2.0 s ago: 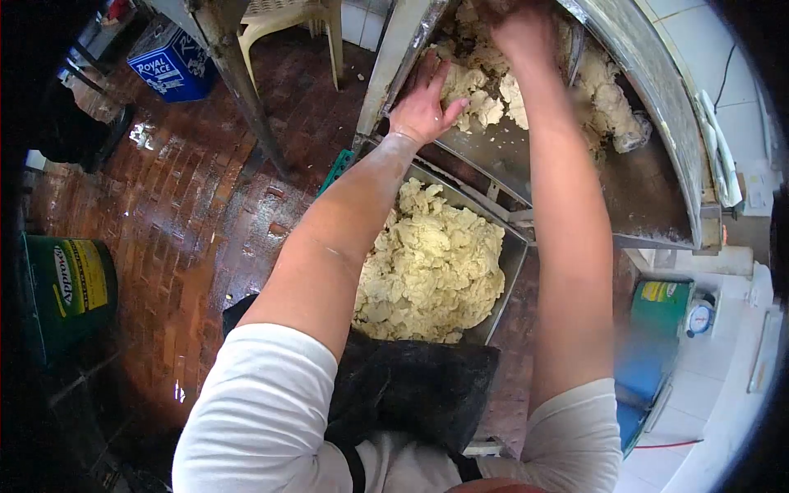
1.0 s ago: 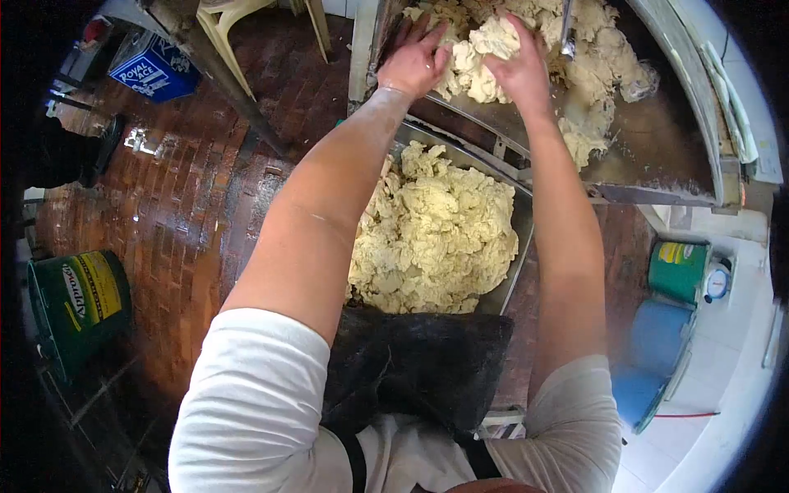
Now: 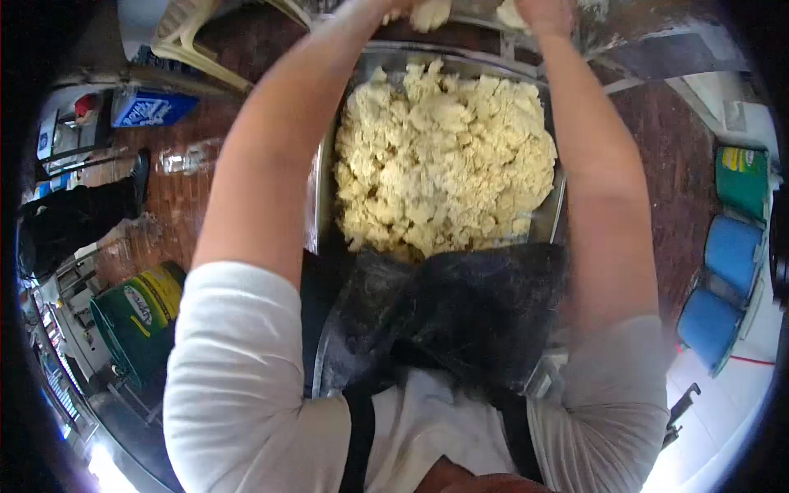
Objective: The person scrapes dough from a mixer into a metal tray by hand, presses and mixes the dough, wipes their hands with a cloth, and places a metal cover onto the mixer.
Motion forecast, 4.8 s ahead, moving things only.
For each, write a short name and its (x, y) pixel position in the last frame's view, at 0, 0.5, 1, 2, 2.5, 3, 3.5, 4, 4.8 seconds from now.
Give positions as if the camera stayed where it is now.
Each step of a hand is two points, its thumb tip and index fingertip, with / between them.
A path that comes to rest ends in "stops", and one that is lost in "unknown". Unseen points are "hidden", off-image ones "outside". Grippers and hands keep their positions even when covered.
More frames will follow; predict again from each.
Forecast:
pale dough lump: (512, 15) outside (457, 113) hidden hidden hidden hidden hidden hidden
handful of dough crumbs: hidden outside outside (391, 22) hidden hidden hidden hidden hidden
left hand: (429, 7)/outside outside outside outside outside stops
right hand: outside/(536, 15) outside (444, 100)/(442, 65) (372, 34)/(366, 4) unknown

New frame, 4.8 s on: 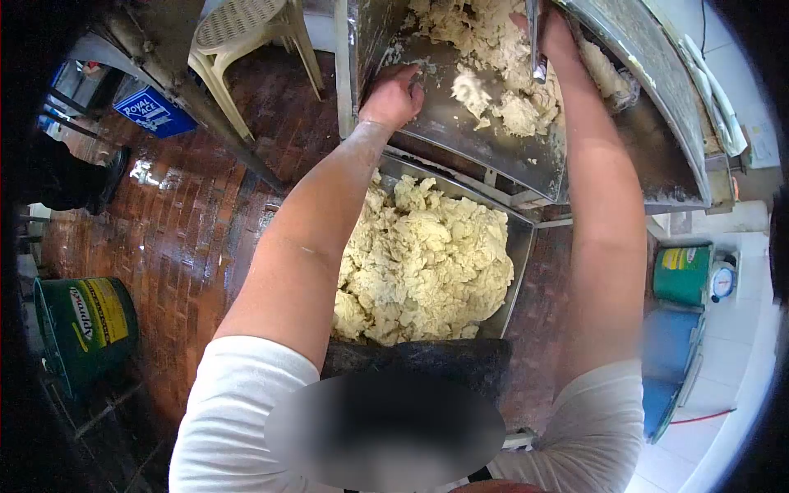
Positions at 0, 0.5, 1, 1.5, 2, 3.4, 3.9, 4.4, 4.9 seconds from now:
crumbly dough clump: (470, 92) (470, 92) (470, 92) (444, 85) (390, 227) hidden hidden hidden hidden
right hand: (519, 9)/(522, 6) (515, 17)/(519, 11) (475, 40)/(508, 11) (439, 102)/(456, 54) (396, 239)/(380, 211) (471, 150)/(481, 131) (406, 178)/(402, 171) (574, 51)/(596, 49) (535, 89)/(544, 80)

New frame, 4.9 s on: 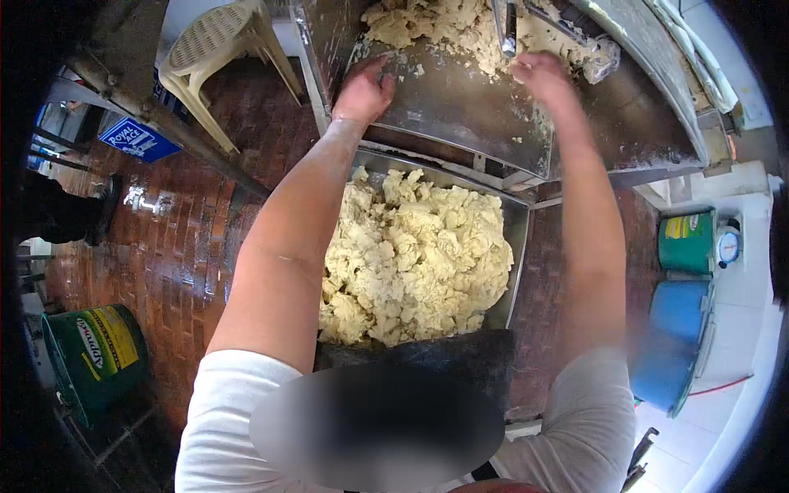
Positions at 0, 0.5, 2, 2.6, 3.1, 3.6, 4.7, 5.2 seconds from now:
small dough lump: hidden (502, 101) (502, 101) (502, 101) (495, 79) (431, 142) hidden hidden
left hand: (391, 74)/(384, 55) (391, 73)/(384, 53) (392, 75)/(385, 56) (393, 73)/(385, 57) (394, 71)/(386, 55) (390, 67)/(385, 54) (430, 30)/outside (432, 34)/outside
right hand: (511, 65)/(519, 55) (515, 80)/(538, 53) (443, 202)/(451, 189) (483, 153)/(494, 139) (478, 76)/(500, 60) (410, 146)/(414, 129) (517, 118)/(530, 108) (520, 119)/(531, 110)

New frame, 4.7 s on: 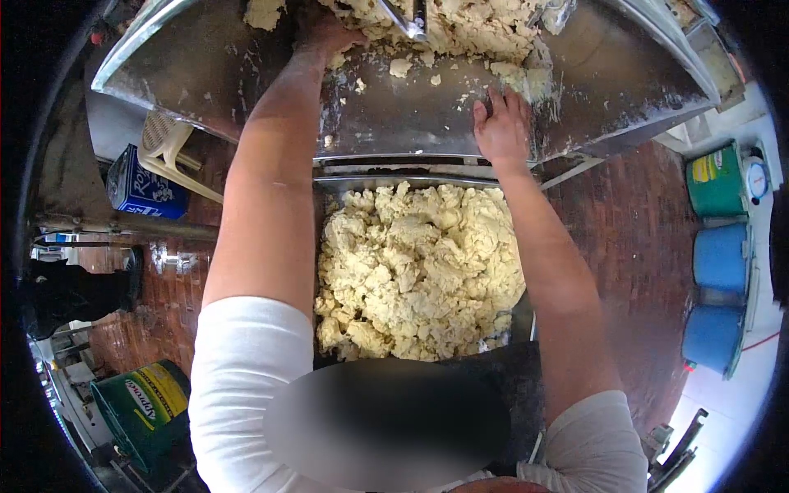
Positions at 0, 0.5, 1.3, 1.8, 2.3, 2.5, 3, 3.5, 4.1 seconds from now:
pale dough chunk: hidden (345, 31) (362, 206) (366, 206) hidden hidden hidden hidden hidden
ragged dough chunk: hidden hidden (320, 96) (320, 96) (320, 96) (333, 66) (339, 65) (332, 213) (335, 200)
left hand: (360, 37)/(338, 0) (364, 40)/(327, 12) (382, 223)/(355, 206) (392, 199)/(367, 182) (367, 136)/(327, 105) (363, 83)/(321, 39) (358, 91)/(337, 65) (357, 221)/(335, 212) (354, 202)/(341, 190)

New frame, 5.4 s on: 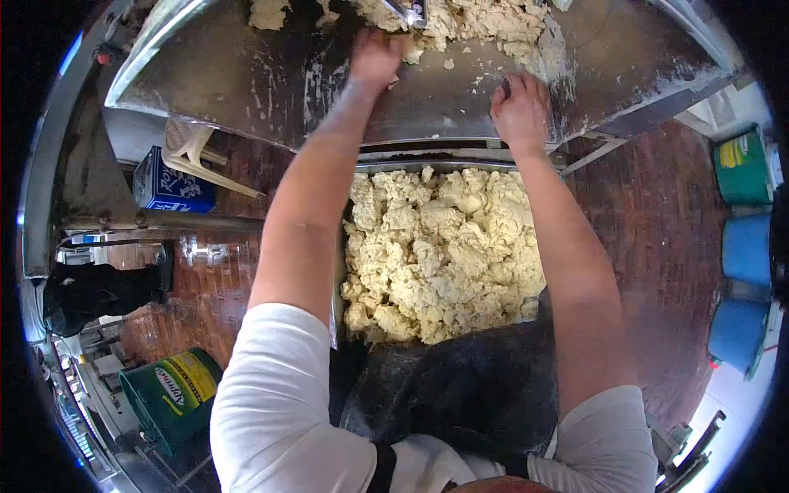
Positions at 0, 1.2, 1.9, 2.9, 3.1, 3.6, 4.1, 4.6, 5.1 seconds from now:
left hand: (404, 42)/(385, 31) (398, 225)/(387, 210) (388, 45)/(363, 39) (383, 94)/(374, 75) (380, 94)/(370, 75) stops
right hand: (502, 86)/(511, 71) (503, 84)/(508, 69) (502, 86)/(509, 72) (511, 86)/(516, 72) (437, 83)/(437, 56) (511, 60)/(513, 49) (506, 57)/(516, 50) (473, 150)/(472, 140) (450, 163)/(446, 151)

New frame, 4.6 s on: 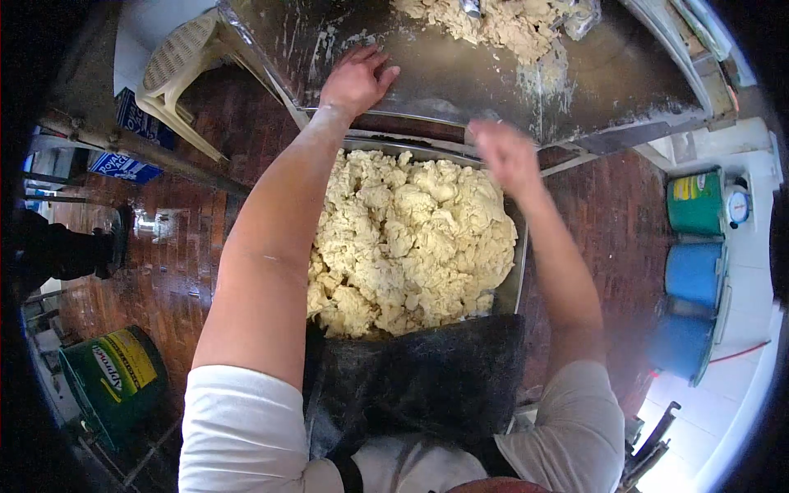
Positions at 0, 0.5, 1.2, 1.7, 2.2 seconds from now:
left hand: (396, 67)/(383, 51) (394, 65)/(383, 47) (462, 215)/(463, 181) unknown
right hand: (481, 135)/(478, 126) (451, 145)/(446, 133) (495, 194)/(451, 178) (741, 149)/(751, 137) (719, 76)/(723, 79)

